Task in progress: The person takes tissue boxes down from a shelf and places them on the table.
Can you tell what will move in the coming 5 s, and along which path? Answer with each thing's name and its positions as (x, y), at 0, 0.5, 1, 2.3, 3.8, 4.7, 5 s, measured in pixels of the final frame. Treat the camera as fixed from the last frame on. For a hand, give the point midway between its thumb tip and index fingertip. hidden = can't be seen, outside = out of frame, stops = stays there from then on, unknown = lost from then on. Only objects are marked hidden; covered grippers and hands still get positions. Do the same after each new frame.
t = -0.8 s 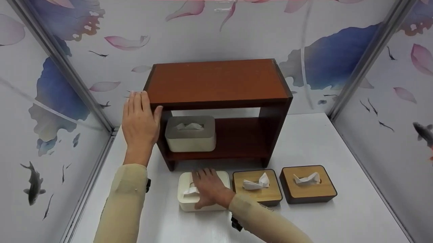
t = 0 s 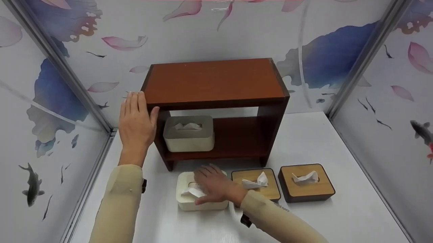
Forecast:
cream tissue box: (189, 133) (189, 133) (189, 133) (189, 132) (189, 139) (191, 145) (192, 147)
left hand: (153, 101) (153, 105) (170, 125) (212, 123) (212, 139) (214, 145) (215, 148)
right hand: (198, 187) (238, 163) (286, 148) (281, 99) stops

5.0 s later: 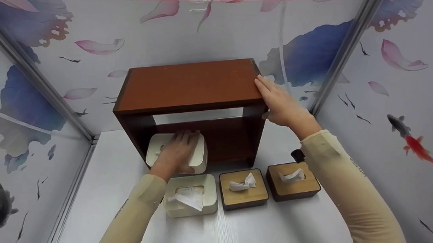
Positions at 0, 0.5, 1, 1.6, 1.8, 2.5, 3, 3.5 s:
cream tissue box: (177, 153) (172, 161) (156, 173) (137, 183) (130, 186) (123, 194) (130, 200) (132, 202)
left hand: (200, 152) (195, 160) (182, 171) (164, 180) (157, 182) (148, 190) (154, 196) (154, 198)

